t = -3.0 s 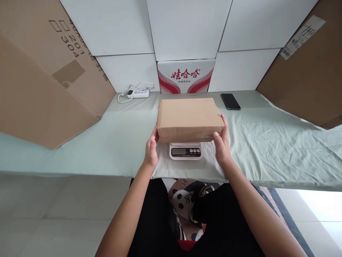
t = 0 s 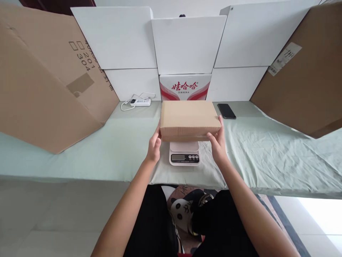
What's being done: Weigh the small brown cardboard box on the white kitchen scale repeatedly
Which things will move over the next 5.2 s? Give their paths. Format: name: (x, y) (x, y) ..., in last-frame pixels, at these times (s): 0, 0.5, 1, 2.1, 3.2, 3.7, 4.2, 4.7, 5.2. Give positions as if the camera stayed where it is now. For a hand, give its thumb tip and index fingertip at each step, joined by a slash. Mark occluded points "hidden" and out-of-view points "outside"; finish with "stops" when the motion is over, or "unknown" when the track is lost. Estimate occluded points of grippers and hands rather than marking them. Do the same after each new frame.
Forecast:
small brown cardboard box: (190, 120) (190, 127) (190, 128) (185, 123) (185, 113) (185, 115) (186, 114) (187, 108) (188, 129)
left hand: (159, 136)/(165, 121) (157, 145)/(166, 130) (157, 142)/(162, 128) (160, 137)/(164, 127) (163, 114)/(163, 112) (166, 115)/(169, 115) (166, 115)/(169, 114) (167, 117)/(168, 111) (164, 139)/(167, 130)
right hand: (207, 131)/(218, 113) (208, 139)/(217, 123) (224, 135)/(232, 122) (205, 125)/(210, 111) (203, 112)/(207, 103) (202, 114)/(207, 105) (200, 117)/(203, 108) (203, 114)/(210, 101) (208, 134)/(214, 120)

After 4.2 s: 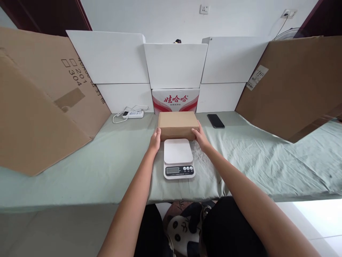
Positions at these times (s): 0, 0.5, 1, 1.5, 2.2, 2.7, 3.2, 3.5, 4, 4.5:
small brown cardboard box: (178, 125) (179, 120) (180, 140) (178, 138) (180, 140) (180, 140) (178, 114) (174, 123) stops
left hand: (159, 127)/(162, 126) (160, 130)/(161, 123) (157, 152)/(161, 142) (155, 151)/(159, 143) (157, 153)/(160, 142) (157, 153)/(160, 142) (156, 125)/(159, 121) (158, 126)/(160, 127) (153, 126)/(152, 124) (155, 126)/(159, 125)
right hand: (191, 128)/(194, 119) (194, 125)/(199, 113) (200, 145)/(204, 131) (199, 142)/(202, 130) (202, 142)/(204, 131) (203, 144)/(206, 131) (197, 119)/(200, 108) (189, 126)/(192, 117) (195, 126)/(198, 119) (190, 126)/(194, 117)

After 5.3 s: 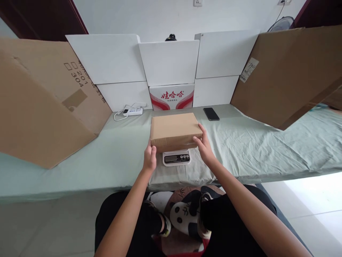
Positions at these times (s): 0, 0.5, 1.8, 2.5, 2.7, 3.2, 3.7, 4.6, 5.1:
small brown cardboard box: (175, 132) (176, 131) (175, 131) (175, 122) (173, 113) (175, 119) (174, 120) (178, 133) (177, 132)
left hand: (154, 144)/(158, 135) (140, 143)/(140, 131) (150, 144)/(156, 136) (151, 131)/(155, 123) (153, 121)/(157, 117) (156, 121)/(159, 121) (153, 121)/(157, 120) (153, 143)/(158, 133) (152, 142)/(156, 131)
right hand: (193, 135)/(197, 123) (205, 131)/(209, 120) (198, 133)/(198, 123) (193, 124)/(199, 113) (188, 117)/(194, 106) (188, 121)/(193, 113) (190, 122)/(193, 115) (194, 141)/(203, 127) (193, 139)/(200, 125)

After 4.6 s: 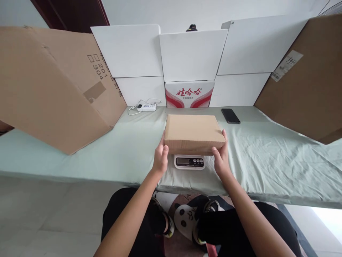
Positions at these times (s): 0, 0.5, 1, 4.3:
small brown cardboard box: (193, 134) (192, 133) (194, 133) (189, 118)
right hand: (211, 146)/(222, 130) (210, 144)/(220, 128) (216, 141)/(220, 126) (205, 120)/(207, 111)

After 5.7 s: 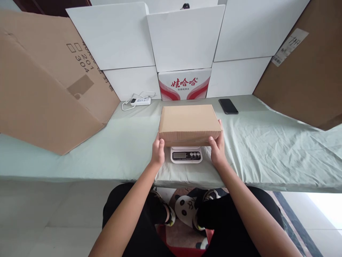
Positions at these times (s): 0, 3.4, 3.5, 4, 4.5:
small brown cardboard box: (189, 125) (186, 109) (186, 109) (189, 107) (189, 124)
left hand: (161, 138)/(167, 127) (170, 120)/(162, 113) (169, 120)/(162, 114) (165, 114)/(166, 107) (163, 135)/(164, 124)
right hand: (209, 136)/(214, 119) (203, 110)/(206, 101) (203, 110)/(205, 100) (207, 111)/(216, 95) (210, 132)/(215, 118)

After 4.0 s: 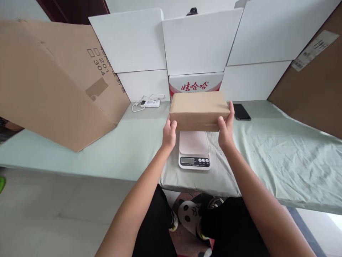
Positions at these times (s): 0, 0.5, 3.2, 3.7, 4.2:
small brown cardboard box: (199, 111) (199, 129) stops
left hand: (175, 118)/(176, 110) (173, 139)/(173, 128) unknown
right hand: (218, 117)/(228, 100) (222, 140)/(227, 124) (229, 140)/(233, 122) stops

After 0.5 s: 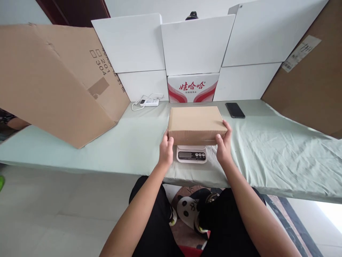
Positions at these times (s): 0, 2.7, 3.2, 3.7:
right hand: (216, 134)/(221, 120) (223, 135)/(227, 119) stops

